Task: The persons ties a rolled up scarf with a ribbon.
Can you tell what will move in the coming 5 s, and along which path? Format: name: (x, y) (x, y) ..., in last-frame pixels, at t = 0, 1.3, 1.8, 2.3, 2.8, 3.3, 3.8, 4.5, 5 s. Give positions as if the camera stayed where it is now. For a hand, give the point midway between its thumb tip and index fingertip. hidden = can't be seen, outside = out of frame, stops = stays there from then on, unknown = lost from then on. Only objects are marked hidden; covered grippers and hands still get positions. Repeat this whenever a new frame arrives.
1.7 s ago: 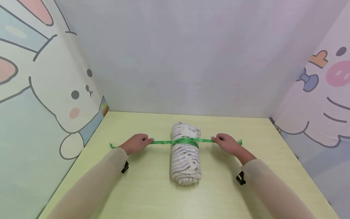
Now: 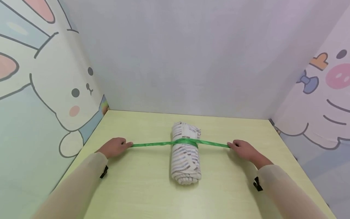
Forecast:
left hand: (126, 148) (136, 143) (159, 154) (166, 153) (167, 152) (167, 144) (165, 139) stops
right hand: (233, 148) (220, 147) (206, 146) (201, 155) (203, 149) (207, 144) (207, 141) (203, 144) (201, 142)

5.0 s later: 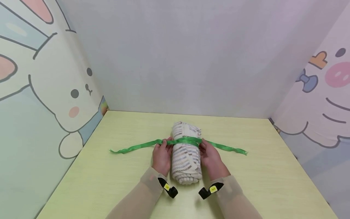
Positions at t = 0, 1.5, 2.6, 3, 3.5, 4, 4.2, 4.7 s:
green ribbon: (186, 141) (186, 140) (186, 142) (186, 143) (187, 142) (186, 137) (186, 137) (188, 133)
left hand: (165, 140) (162, 135) (167, 129) (173, 127) (186, 125) (190, 125) (189, 127) (187, 135)
right hand: (202, 142) (211, 136) (203, 132) (199, 131) (190, 131) (185, 132) (186, 132) (188, 130)

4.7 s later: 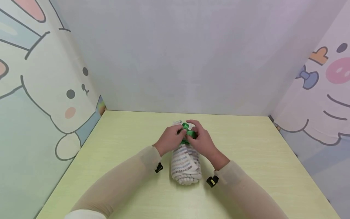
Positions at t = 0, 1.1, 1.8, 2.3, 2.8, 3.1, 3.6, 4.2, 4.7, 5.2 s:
green ribbon: (186, 133) (187, 134) (186, 135) (186, 135) (190, 133) (189, 135) (186, 139) stops
left hand: (185, 135) (186, 126) (187, 129) (187, 127) (185, 124) (183, 126) (176, 134) (163, 137) (153, 141) (152, 144)
right hand: (186, 129) (191, 130) (187, 135) (189, 134) (195, 126) (198, 128) (205, 135) (215, 135) (224, 139) (228, 143)

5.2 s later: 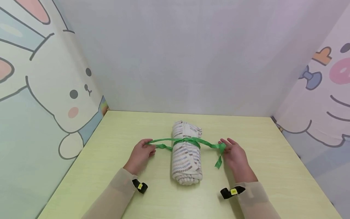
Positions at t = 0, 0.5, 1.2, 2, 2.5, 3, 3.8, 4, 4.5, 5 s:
left hand: (153, 144) (167, 135) (176, 141) (153, 129) (144, 139) (142, 144) (121, 142) (119, 141) (119, 144) (121, 149)
right hand: (229, 143) (208, 134) (195, 141) (207, 138) (216, 141) (216, 145) (242, 139) (246, 138) (248, 142) (244, 148)

